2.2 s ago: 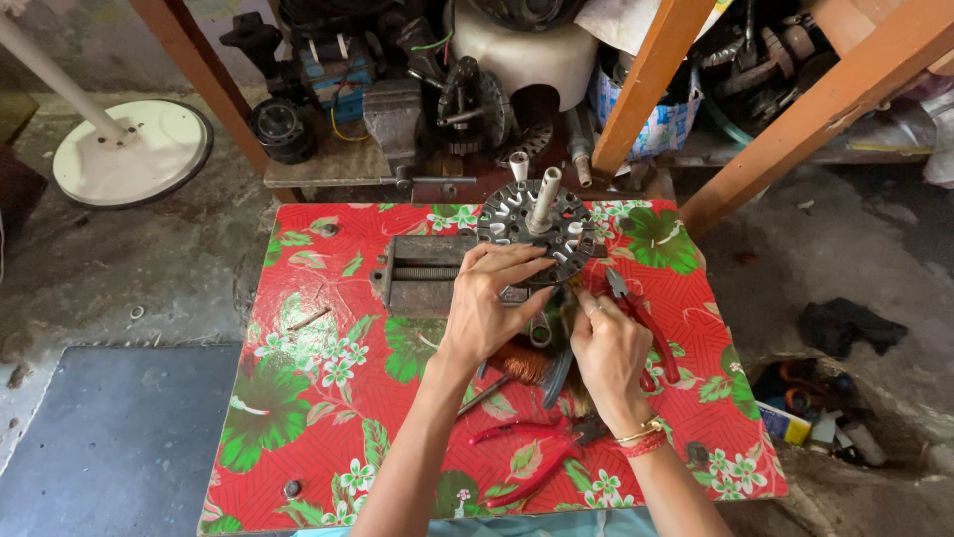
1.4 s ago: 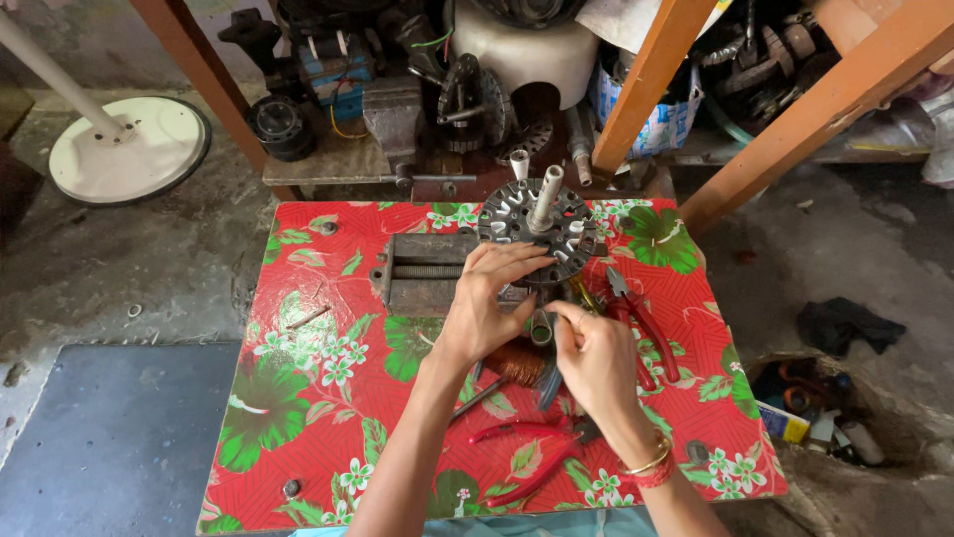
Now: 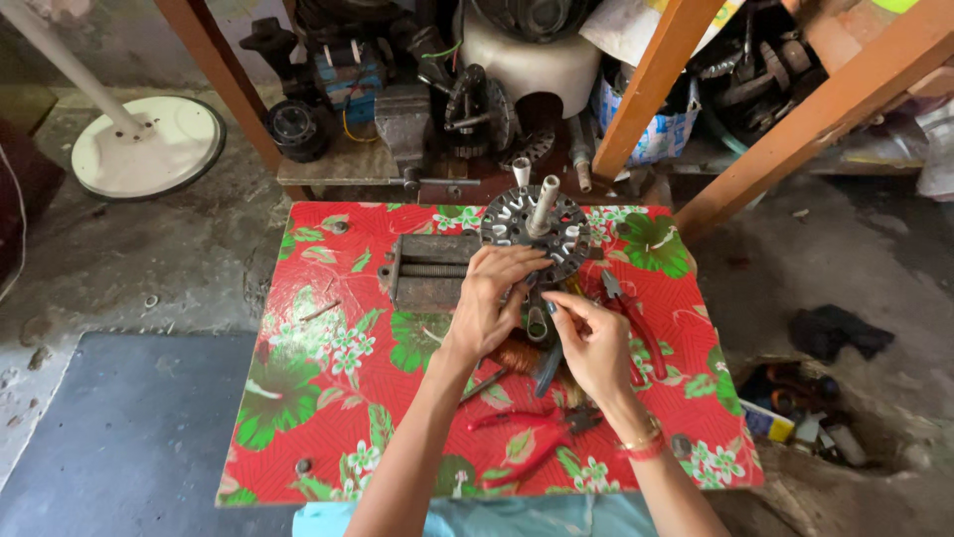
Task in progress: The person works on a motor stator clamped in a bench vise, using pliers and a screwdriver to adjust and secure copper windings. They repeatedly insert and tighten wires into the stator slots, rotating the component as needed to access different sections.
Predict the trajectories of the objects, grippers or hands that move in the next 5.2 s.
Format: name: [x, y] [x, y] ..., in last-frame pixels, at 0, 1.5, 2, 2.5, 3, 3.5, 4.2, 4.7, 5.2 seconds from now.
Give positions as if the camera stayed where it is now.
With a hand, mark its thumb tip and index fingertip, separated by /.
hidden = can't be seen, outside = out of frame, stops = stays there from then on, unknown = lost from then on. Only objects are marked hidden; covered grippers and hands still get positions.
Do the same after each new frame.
left hand: [524, 285]/[545, 259] [528, 285]/[537, 267] [531, 284]/[536, 270] [533, 283]/[537, 266] [533, 293]/[538, 271] [536, 293]/[539, 272] [538, 302]/[541, 273] [529, 310]/[542, 274] [534, 311]/[542, 274]
right hand: [555, 309]/[548, 292] [555, 296]/[547, 282] [556, 305]/[549, 291] [550, 286]/[552, 277] [562, 286]/[559, 276] [562, 299]/[560, 287] [565, 307]/[562, 297] [563, 309]/[562, 299] [559, 315]/[558, 303]

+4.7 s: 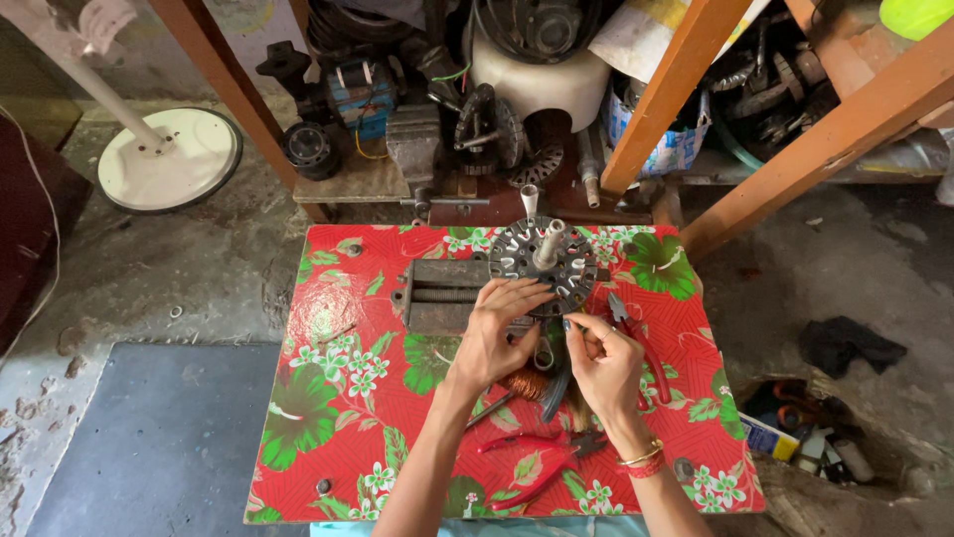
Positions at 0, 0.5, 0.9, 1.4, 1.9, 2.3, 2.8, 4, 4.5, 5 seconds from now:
thin copper wire: [563, 315] [560, 317] [562, 317] [571, 280] [573, 305] [568, 313] [562, 313] [542, 314] [554, 305] [556, 282]
left hand: [537, 328]/[550, 294] [542, 330]/[549, 294] [535, 327]/[548, 292] [541, 322]/[546, 284] [543, 327]/[553, 289] [543, 329]/[551, 289] [542, 326]/[552, 287] [535, 325]/[549, 280] [543, 313]/[548, 285] [536, 307]/[545, 278]
right hand: [571, 326]/[570, 316] [566, 331]/[566, 320] [568, 328]/[567, 316] [573, 283]/[578, 284] [578, 314]/[579, 306] [571, 323]/[571, 320] [567, 324]/[565, 316] [553, 329]/[539, 313] [577, 317]/[553, 307] [587, 298]/[551, 275]

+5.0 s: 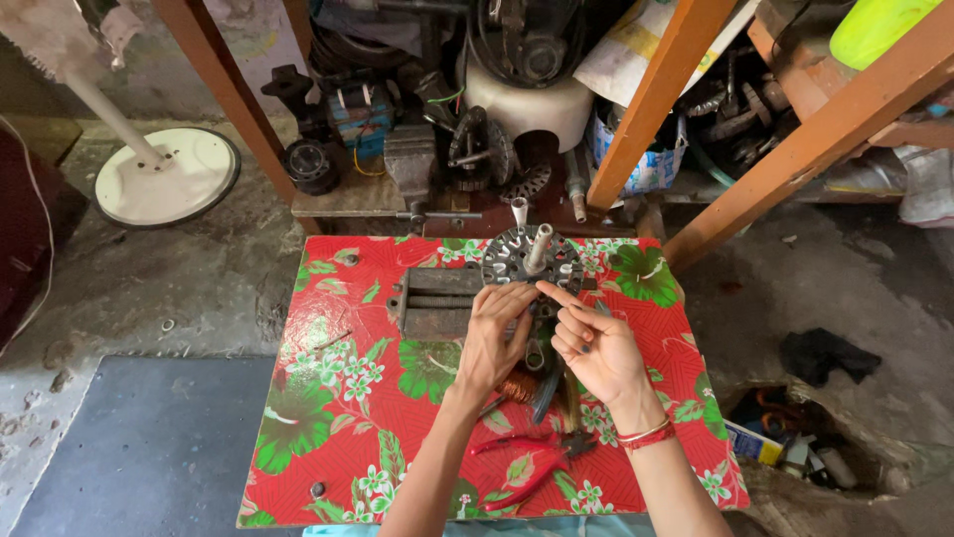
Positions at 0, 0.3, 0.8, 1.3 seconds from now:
thin copper wire: [546, 291] [554, 290] [567, 314] [558, 320]
right hand: [576, 306]/[541, 285] [587, 308]/[552, 286] [576, 331]/[572, 314] [564, 331]/[565, 319]

